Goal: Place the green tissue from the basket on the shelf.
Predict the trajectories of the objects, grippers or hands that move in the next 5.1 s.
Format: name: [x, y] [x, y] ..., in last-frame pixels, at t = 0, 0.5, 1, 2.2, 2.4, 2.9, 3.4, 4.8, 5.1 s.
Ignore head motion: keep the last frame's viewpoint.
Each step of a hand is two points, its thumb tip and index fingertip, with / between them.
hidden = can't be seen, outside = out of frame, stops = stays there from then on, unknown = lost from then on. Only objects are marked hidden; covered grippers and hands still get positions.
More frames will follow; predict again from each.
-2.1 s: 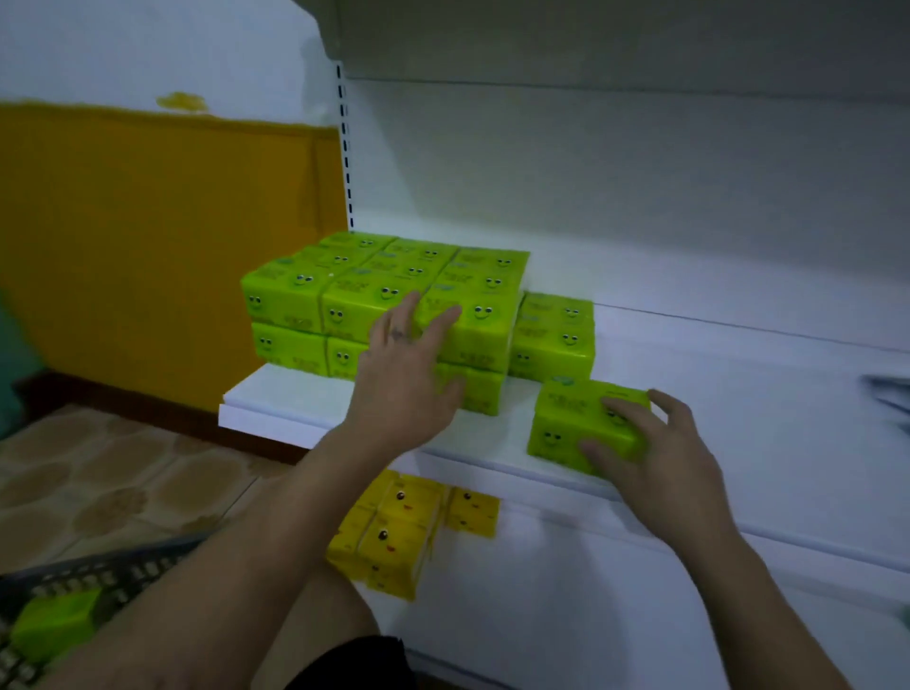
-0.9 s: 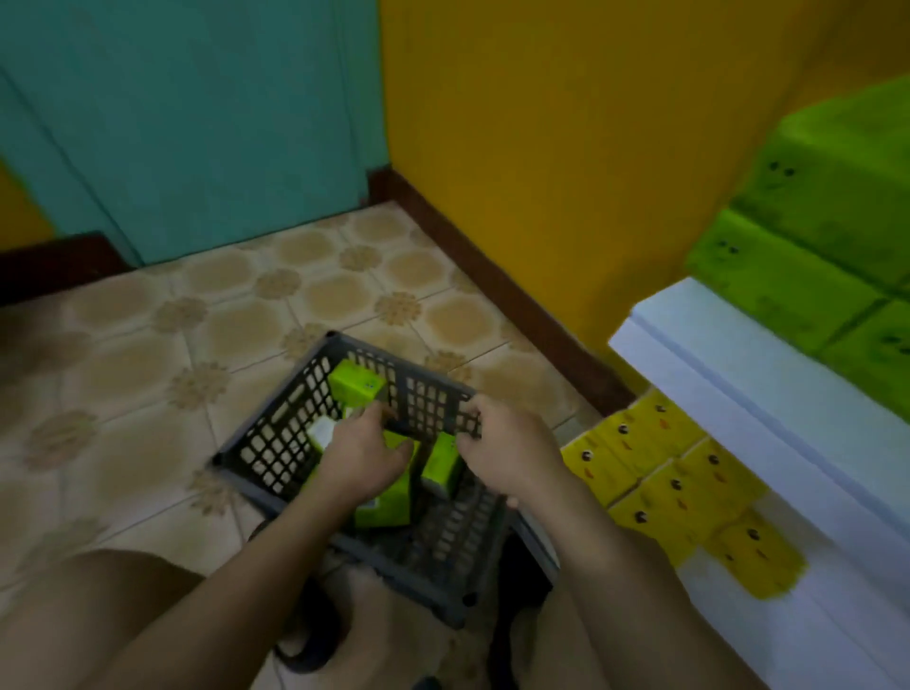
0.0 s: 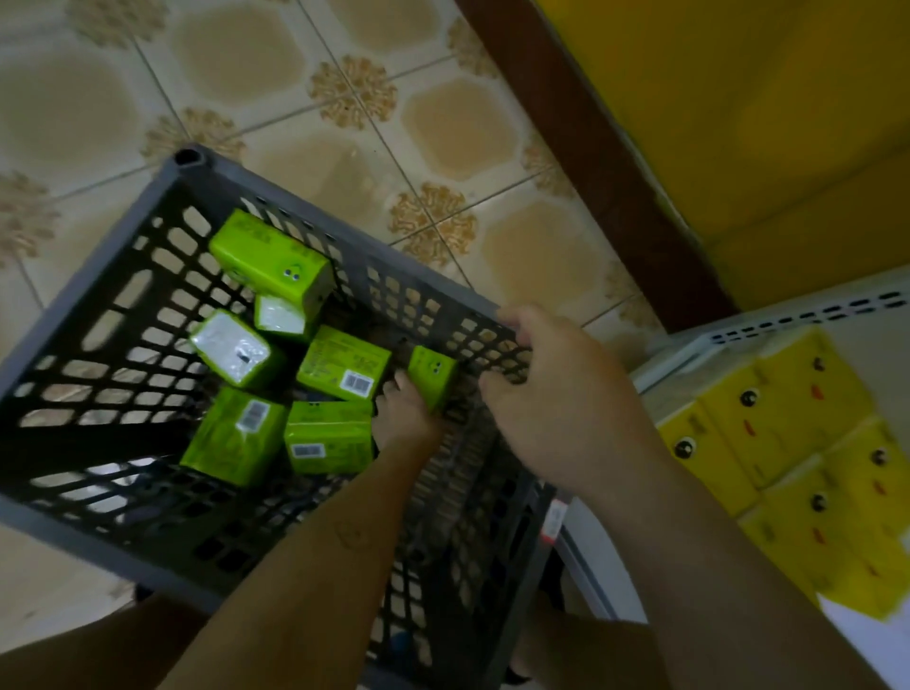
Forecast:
green tissue pack: [428, 378] [402, 398] hidden hidden hidden hidden hidden hidden hidden
green tissue pack: [328, 435] [328, 435] [328, 435] hidden hidden hidden hidden [360, 447] [361, 438]
left hand: [439, 400]/[400, 375] [411, 458]/[310, 359] unknown
right hand: [479, 359]/[490, 294] [471, 386]/[523, 322] unknown

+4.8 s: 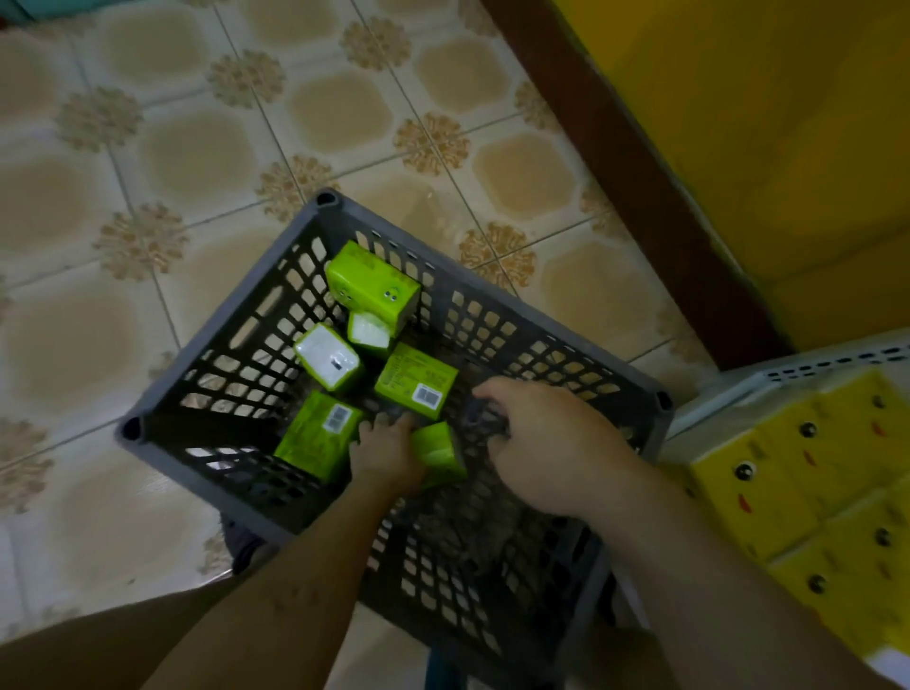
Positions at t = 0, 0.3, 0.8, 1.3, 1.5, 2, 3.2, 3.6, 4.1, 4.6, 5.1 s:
green tissue pack: [431, 454] [469, 433] hidden hidden hidden hidden hidden hidden hidden hidden hidden
green tissue pack: [373, 283] [373, 283] [373, 283] [373, 283] [373, 283] [373, 283] [373, 283] [373, 283] [376, 289] [375, 294] [570, 499]
left hand: [429, 462]/[412, 420] [441, 465]/[433, 411] unknown
right hand: [485, 437]/[466, 385] [560, 383]/[557, 389] unknown

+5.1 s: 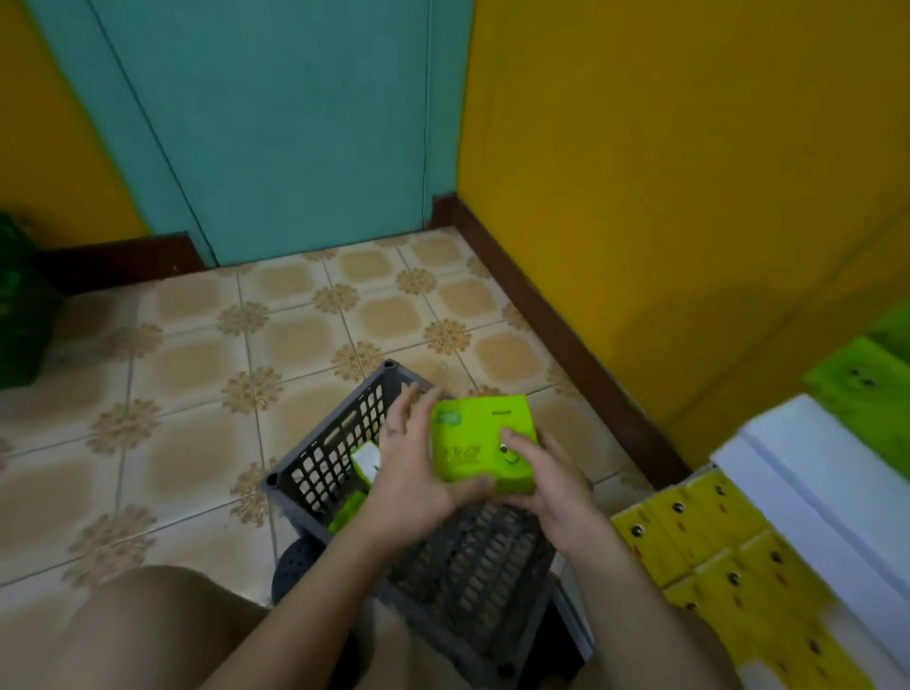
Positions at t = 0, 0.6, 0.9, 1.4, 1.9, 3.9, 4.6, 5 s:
green tissue pack: [483, 442] [668, 538] outside hidden hidden hidden hidden hidden
green tissue pack: [348, 512] [348, 512] [348, 512] hidden hidden [361, 528] [401, 523] [431, 450]
left hand: [499, 475]/[449, 383] [610, 530]/[601, 470] outside unknown
right hand: [498, 432]/[501, 426] [663, 555]/[772, 451] outside unknown

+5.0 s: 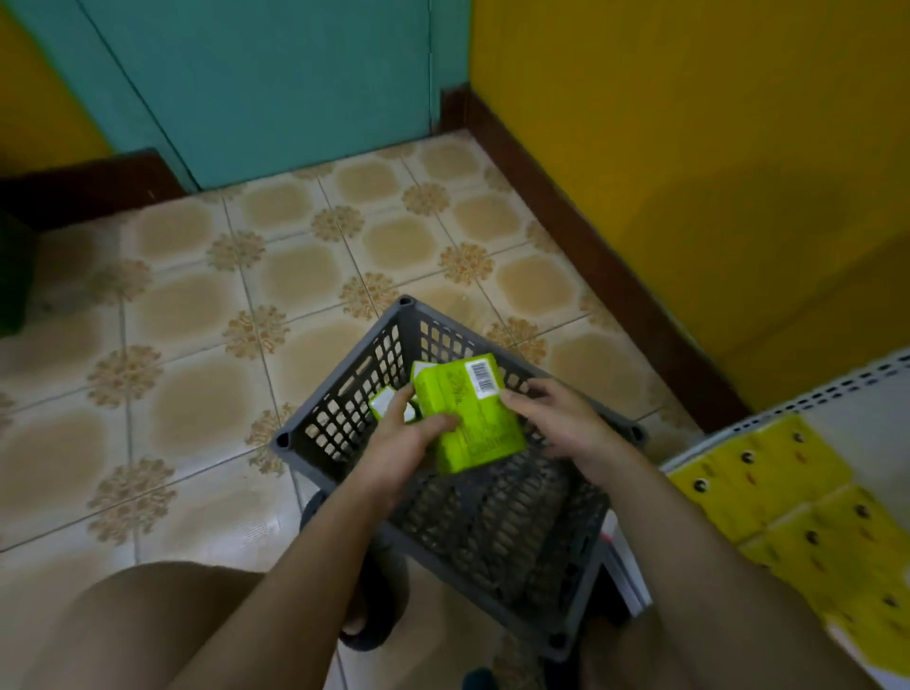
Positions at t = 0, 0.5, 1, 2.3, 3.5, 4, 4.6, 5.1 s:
green tissue pack: [468, 413] [688, 593] hidden hidden hidden hidden hidden hidden
left hand: [458, 420]/[432, 388] [602, 549]/[591, 494] unknown
right hand: [494, 385]/[516, 381] [666, 613]/[709, 502] unknown

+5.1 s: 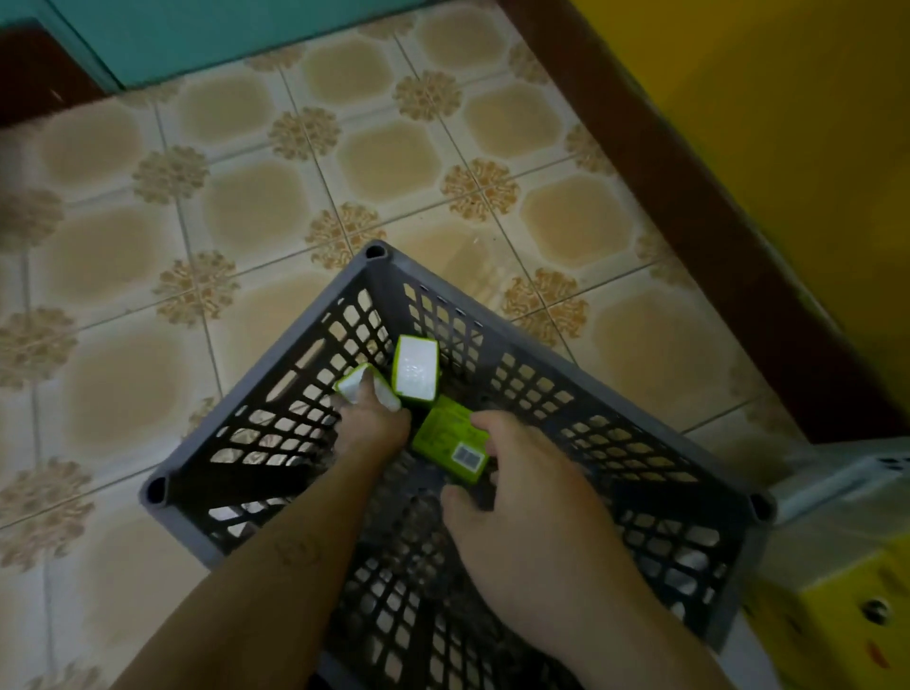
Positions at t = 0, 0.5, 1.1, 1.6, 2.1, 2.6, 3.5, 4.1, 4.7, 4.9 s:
green tissue pack: [365, 390] [371, 443] hidden hidden hidden hidden hidden hidden hidden hidden
left hand: [408, 410]/[366, 371] [346, 427]/[335, 402] unknown
right hand: [441, 464]/[460, 387] [438, 500]/[457, 434] unknown

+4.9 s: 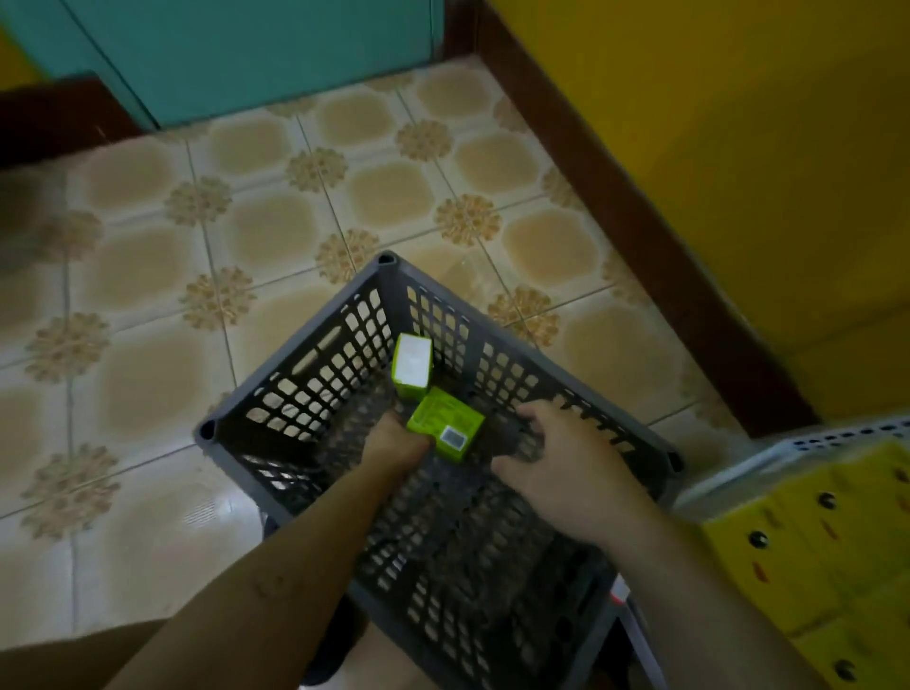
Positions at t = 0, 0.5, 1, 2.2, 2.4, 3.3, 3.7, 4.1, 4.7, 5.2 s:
green tissue pack: [445, 423] [454, 429] [452, 397] hidden hidden hidden hidden hidden hidden hidden
left hand: [439, 439]/[409, 431] [422, 426]/[419, 432] [388, 390]/[396, 394] unknown
right hand: [489, 450]/[506, 404] [500, 422]/[512, 366] [532, 448]/[553, 427] unknown

